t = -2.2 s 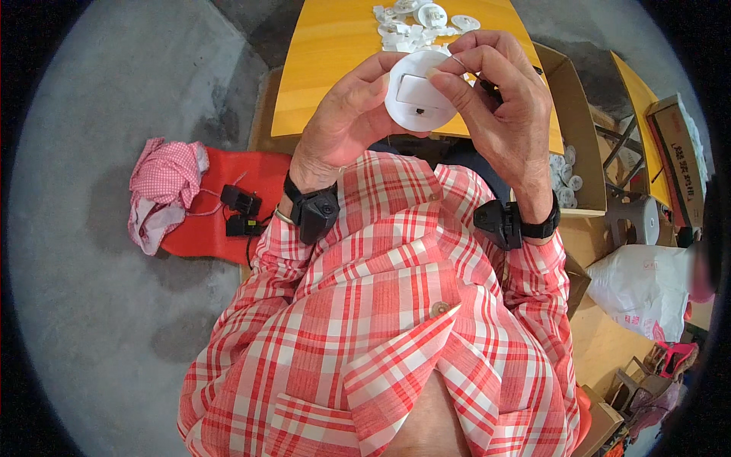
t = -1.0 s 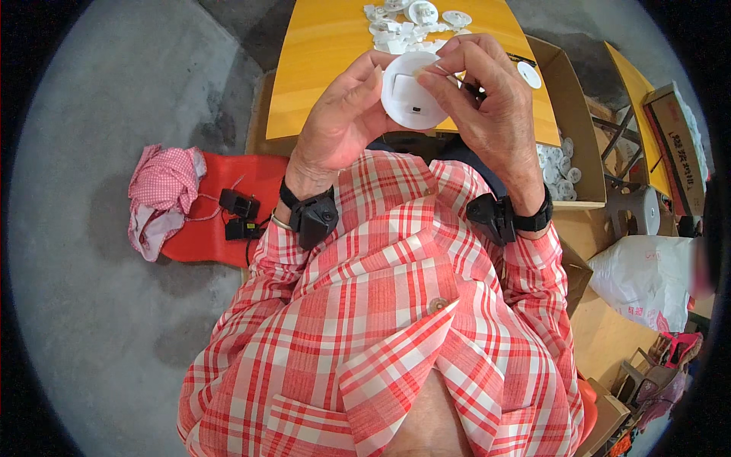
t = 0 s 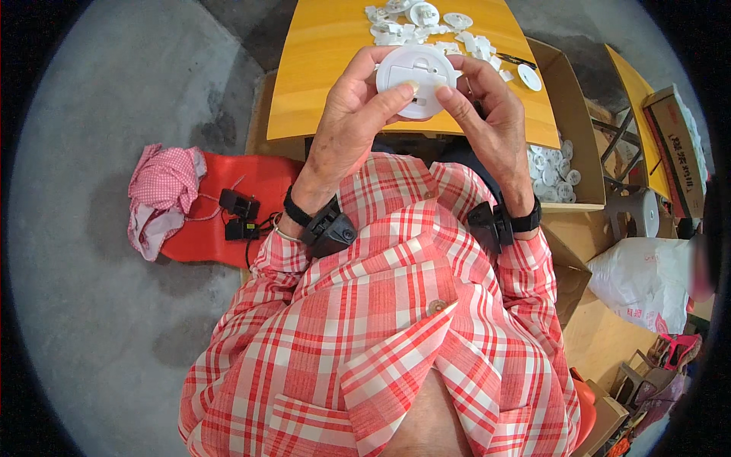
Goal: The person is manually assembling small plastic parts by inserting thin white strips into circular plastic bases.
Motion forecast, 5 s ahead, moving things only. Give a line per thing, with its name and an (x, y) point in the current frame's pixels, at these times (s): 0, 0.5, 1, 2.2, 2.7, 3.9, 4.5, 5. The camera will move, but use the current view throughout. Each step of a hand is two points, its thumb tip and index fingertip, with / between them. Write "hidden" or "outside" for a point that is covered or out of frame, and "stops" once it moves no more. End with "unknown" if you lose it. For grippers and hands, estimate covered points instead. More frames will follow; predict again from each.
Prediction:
small black-handled screwdriver: (475, 103) (476, 112) (474, 116) hidden (474, 117) (453, 104) (441, 98) (438, 96)
left hand: (409, 87)/(409, 57) (418, 88)/(412, 59) (421, 91)/(416, 62) (419, 88)/(416, 60) (420, 92)/(420, 67) (412, 98)/(409, 71) stops
right hand: (437, 91)/(445, 64) (439, 95)/(439, 73) (439, 97)/(443, 68) (438, 103)/(444, 62) (437, 103)/(441, 71) (455, 115)/(466, 111) (452, 121)/(460, 116) (445, 107)/(457, 104)

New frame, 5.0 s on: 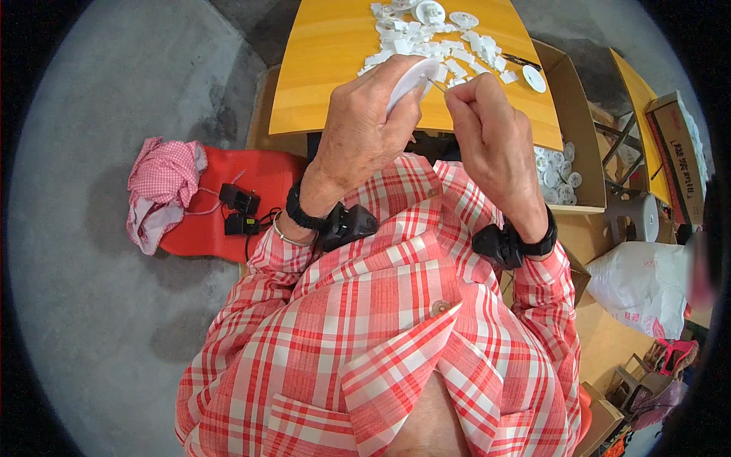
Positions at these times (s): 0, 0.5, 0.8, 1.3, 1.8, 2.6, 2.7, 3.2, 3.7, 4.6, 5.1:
white round plastic base: (412, 82) (409, 82) (390, 75) (406, 83) (415, 90) (431, 101) (432, 101) (434, 106) (543, 134) (498, 266) (494, 271)
white rectangular plastic cover: (411, 82) (409, 80) (391, 75) (406, 82) (418, 88) (434, 98) (435, 98) (437, 103) hidden hidden hidden
small black-handled screwdriver: (445, 93) (444, 93) (477, 100) (479, 104) (477, 118) (480, 124) (482, 123) (483, 130) hidden hidden hidden
left hand: (418, 92)/(420, 65) (417, 90)/(418, 65) (363, 47)/(401, 61) (372, 51)/(415, 65) (417, 84)/(429, 70) (425, 99)/(428, 77) (426, 99)/(429, 76) (427, 98)/(434, 84) (403, 99)/(411, 89) (379, 102)/(378, 103) (383, 112)/(384, 112)
right hand: (452, 104)/(464, 102) (456, 95)/(449, 106) (474, 101)/(475, 113) (465, 109)/(476, 128) (441, 107)/(448, 90) (447, 108)/(446, 92) (448, 107)/(447, 90) (451, 116)/(449, 97) (550, 149)/(544, 137) (517, 256)/(514, 253) (501, 260)/(499, 259)

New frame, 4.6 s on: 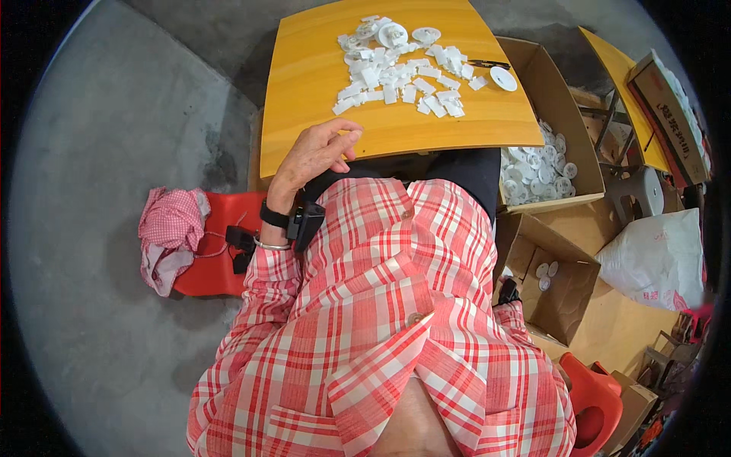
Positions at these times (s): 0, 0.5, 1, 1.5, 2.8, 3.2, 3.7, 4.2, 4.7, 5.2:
small black-handled screwdriver: hidden hidden hidden hidden hidden hidden hidden hidden (468, 106) (448, 115)
white round plastic base: (393, 35) (393, 35) (393, 35) (393, 35) hidden (365, 25) (370, 103) (389, 123) (387, 125) (387, 131)
white rectangular plastic cover: (448, 97) (448, 97) (448, 97) (448, 97) (448, 97) (448, 97) (448, 97) (444, 105) (433, 88) (408, 96)
left hand: (356, 134)/(357, 134) (362, 142)/(364, 141) (363, 148)/(366, 146) (368, 145)/(369, 146) (367, 34)/(388, 26) (350, 42)/(363, 15) (339, 96)/(376, 92) (361, 110)/(393, 106) (359, 113)/(392, 109) (353, 116)/(389, 116)
right hand: (523, 259)/(520, 256) (509, 266)/(507, 265) (509, 273)/(508, 273) (512, 270)/(507, 272) (536, 172)/(527, 195) (532, 144)/(521, 158) (471, 116)/(473, 109) (455, 134)/(458, 118) (452, 105)/(453, 103) (435, 112)/(432, 115)

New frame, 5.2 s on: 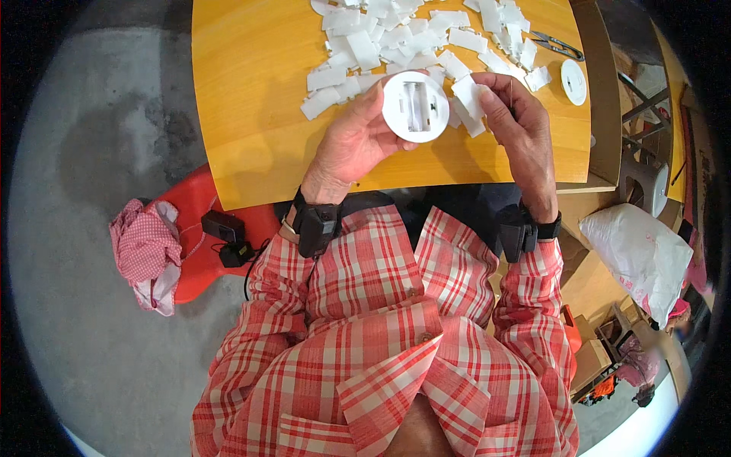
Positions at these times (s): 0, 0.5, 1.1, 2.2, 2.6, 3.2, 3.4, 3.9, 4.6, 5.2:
small black-handled screwdriver: (500, 100) (470, 114) (488, 102) (484, 110) stops
white round plastic base: (416, 106) (424, 136) (429, 97) (423, 98) (425, 99) stops
white rectangular plastic cover: (469, 97) (427, 124) (446, 92) (424, 96) (424, 96) (424, 99) (425, 99) (426, 97) (429, 101) (432, 99)
left hand: (371, 84)/(417, 74) (388, 86)/(432, 94) (389, 92)/(419, 67) (378, 83)/(415, 61) (378, 82)/(417, 62) (378, 82)/(417, 64) (381, 82)/(419, 65) (383, 82)/(422, 67) (389, 86)/(425, 69) (391, 86)/(420, 69)
right hand: (485, 93)/(476, 88) (438, 118)/(433, 117) (467, 92)/(453, 92) (445, 97)/(452, 90) (443, 98)/(449, 90) (440, 99)/(443, 91) (440, 100)/(444, 92) (441, 101)/(449, 95) stops

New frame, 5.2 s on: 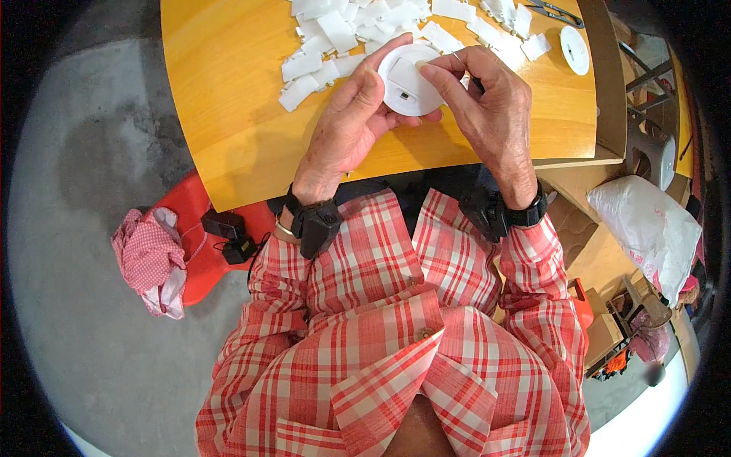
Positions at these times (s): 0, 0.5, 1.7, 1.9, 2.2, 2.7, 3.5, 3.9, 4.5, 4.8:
small black-handled screwdriver: (475, 82) (464, 92) (461, 111) (463, 115) (465, 108) (468, 111) (469, 107) (474, 115) (466, 95) (467, 126)
white round plastic base: (412, 80) (408, 88) (401, 95) (402, 98) (407, 93) (417, 98) (413, 92) (412, 98) (399, 92) (401, 94)
white rectangular plastic cover: (411, 78) (409, 84) (405, 93) (406, 96) (410, 92) (414, 94) (411, 89) (411, 94) (399, 90) (401, 91)
left hand: (368, 66)/(403, 43) (400, 87)/(405, 48) (407, 78)/(411, 66) (410, 81)/(413, 71) (400, 75)/(412, 77) (420, 105)/(418, 74) (420, 96)/(415, 71) (422, 105)/(416, 75) (408, 97)/(401, 74) (406, 99)/(406, 75)
right hand: (431, 74)/(443, 71) (418, 84)/(440, 71) (418, 106)/(421, 84) (418, 108)/(421, 89) (424, 98)/(428, 81) (430, 88)/(431, 83) (442, 90)/(434, 77) (442, 99)/(439, 84) (455, 107)/(456, 87) (447, 119)/(455, 103)

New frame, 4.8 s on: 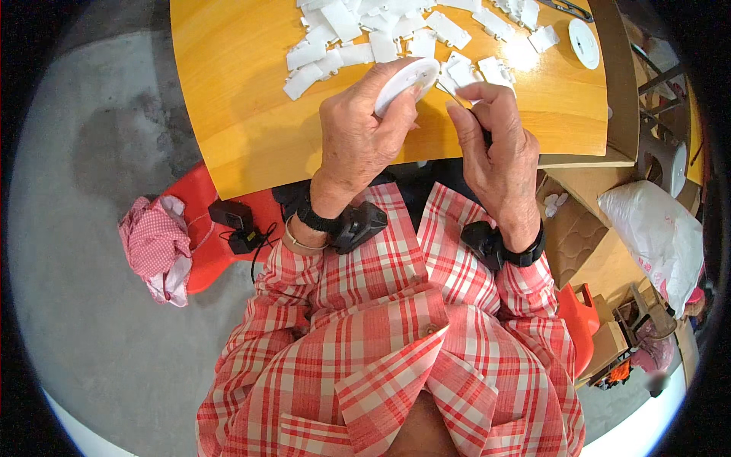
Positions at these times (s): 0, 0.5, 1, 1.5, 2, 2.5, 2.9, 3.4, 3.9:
small black-handled screwdriver: (476, 121) (471, 118) (442, 91) (437, 90) (436, 90) (439, 92) (469, 106) (462, 104) (469, 106)
left hand: (413, 92)/(414, 67) (415, 95)/(419, 72) (416, 94)/(419, 71) (412, 96)/(417, 71) (410, 98)/(416, 72) (413, 94)/(410, 72) (406, 81)/(414, 68) (405, 77)/(412, 69) (399, 69)/(416, 69)
right hand: (455, 113)/(463, 98) (450, 108)/(465, 104) (454, 114)/(462, 109) (456, 116)/(459, 110) (444, 110)/(455, 110) (444, 99)/(444, 109) (460, 108)/(461, 111) (433, 97)/(433, 94) (432, 98)/(435, 88)

